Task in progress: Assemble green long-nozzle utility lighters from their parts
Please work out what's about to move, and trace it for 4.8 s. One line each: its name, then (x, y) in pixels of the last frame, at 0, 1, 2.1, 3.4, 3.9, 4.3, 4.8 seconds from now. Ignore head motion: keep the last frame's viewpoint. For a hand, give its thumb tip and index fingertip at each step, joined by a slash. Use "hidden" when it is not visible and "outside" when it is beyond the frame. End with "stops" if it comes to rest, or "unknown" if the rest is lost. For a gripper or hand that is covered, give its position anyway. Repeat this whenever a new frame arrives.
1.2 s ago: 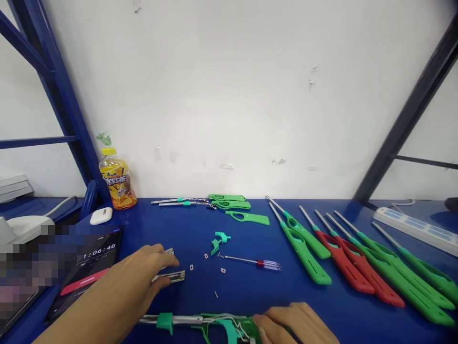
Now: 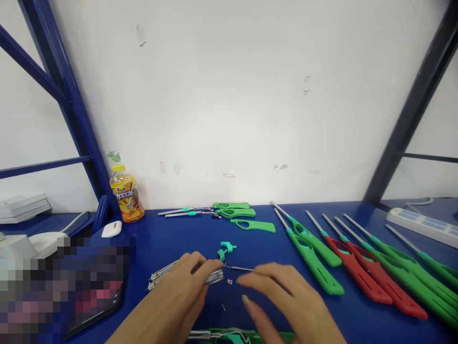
clear lighter fuel tank: (213, 277) (246, 272) (242, 278) (246, 269) (245, 272) (245, 272) (247, 276)
left hand: (199, 288)/(217, 285) (191, 279)/(200, 284) (200, 282)/(208, 287) (222, 265)/(234, 267) (220, 265)/(235, 256) (221, 265)/(230, 264) (214, 272)/(216, 308)
right hand: (250, 300)/(237, 285) (247, 276)/(238, 268) (245, 284)/(236, 278) (251, 275)/(240, 267) (253, 277)/(240, 269) (253, 279)/(242, 273) (254, 284)/(251, 288)

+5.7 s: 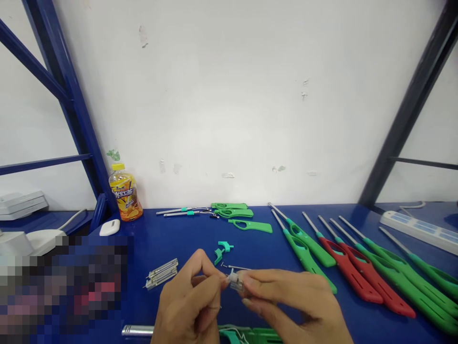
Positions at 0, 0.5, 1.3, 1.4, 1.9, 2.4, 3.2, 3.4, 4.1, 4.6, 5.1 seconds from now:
clear lighter fuel tank: (240, 282) (243, 277) (268, 279) (269, 284) (266, 304) (259, 307) (259, 304) (259, 304) (259, 305) (259, 306) (261, 303)
green lighter body with metal nozzle: (228, 334) (228, 334) (250, 339) (251, 339) (238, 338) (236, 338) (236, 339) (235, 338) (239, 339) (238, 338) (234, 337)
left hand: (209, 285)/(196, 328) (213, 272)/(200, 316) (232, 325)/(242, 324) (234, 332)/(245, 326) (228, 305)/(240, 323) (227, 302)/(241, 316) (225, 303)/(241, 321) (225, 298)/(241, 317) (230, 300)/(241, 319) (229, 298)/(238, 318) (228, 303)/(241, 305)
right hand: (248, 296)/(244, 292) (249, 288)/(245, 287) (265, 282)/(250, 278) (265, 288)/(251, 284) (269, 310)/(251, 311) (265, 314)/(245, 316) (265, 310)/(245, 311) (266, 310)/(242, 310) (266, 308)/(247, 311) (266, 308)/(253, 323) (265, 307)/(249, 314)

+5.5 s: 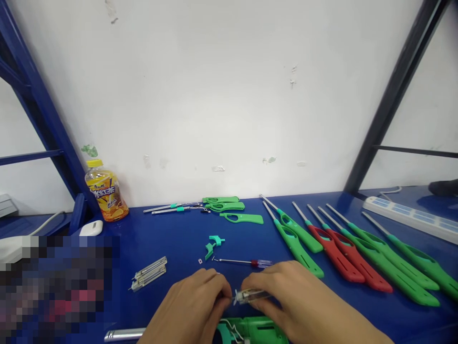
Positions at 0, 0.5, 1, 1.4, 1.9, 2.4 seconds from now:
clear lighter fuel tank: (251, 295) (250, 298) (250, 298) (252, 306) stops
left hand: (220, 297)/(228, 307) (219, 295)/(225, 309) (218, 292)/(225, 307) (213, 299)/(224, 316) (220, 302)/(226, 314) (219, 301)/(225, 317)
right hand: (255, 301)/(248, 313) (252, 301)/(246, 320) (252, 301)/(248, 317) (256, 314)/(258, 329) (264, 304)/(267, 323) (260, 307)/(263, 326)

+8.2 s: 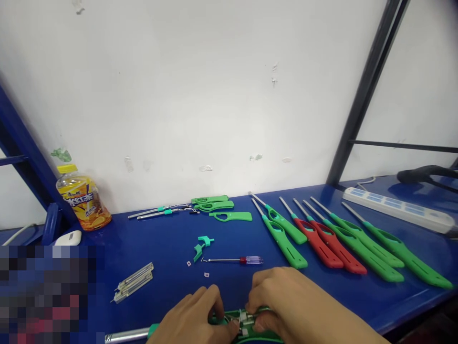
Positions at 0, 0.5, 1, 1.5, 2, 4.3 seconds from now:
green lighter cover shell: (233, 216) (233, 216) (233, 216) (233, 216) (231, 222) (231, 330)

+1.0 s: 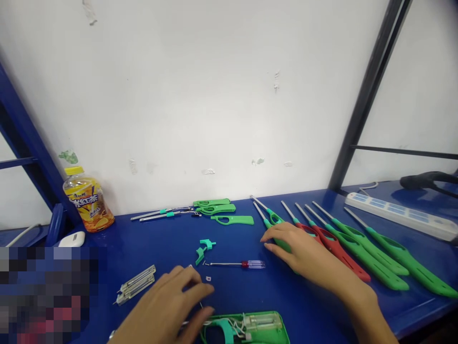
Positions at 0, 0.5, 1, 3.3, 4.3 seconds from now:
green lighter body with metal nozzle: (219, 327) (219, 327) (219, 327) (211, 334) (210, 321)
green lighter cover shell: (234, 220) (234, 220) (233, 226) (234, 336) (239, 324)
left hand: (202, 307)/(216, 293) (162, 285)/(174, 270) (159, 296)/(177, 276) (185, 326)/(200, 331) (182, 315)/(197, 315)
right hand: (265, 243)/(261, 246) (250, 238)/(241, 229) (243, 234)/(238, 226) (266, 329)/(260, 335) (246, 335)/(240, 308)

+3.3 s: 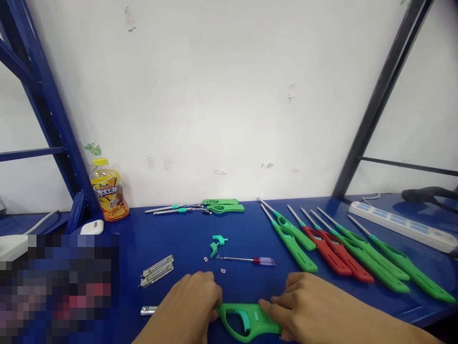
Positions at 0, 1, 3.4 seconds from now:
green lighter body with metal nozzle: (225, 320) (224, 308) hidden
green lighter cover shell: (250, 320) (254, 311) hidden
left hand: (202, 310)/(215, 316) (199, 301)/(212, 303) unknown
right hand: (278, 317)/(274, 321) (260, 322)/(252, 298) unknown

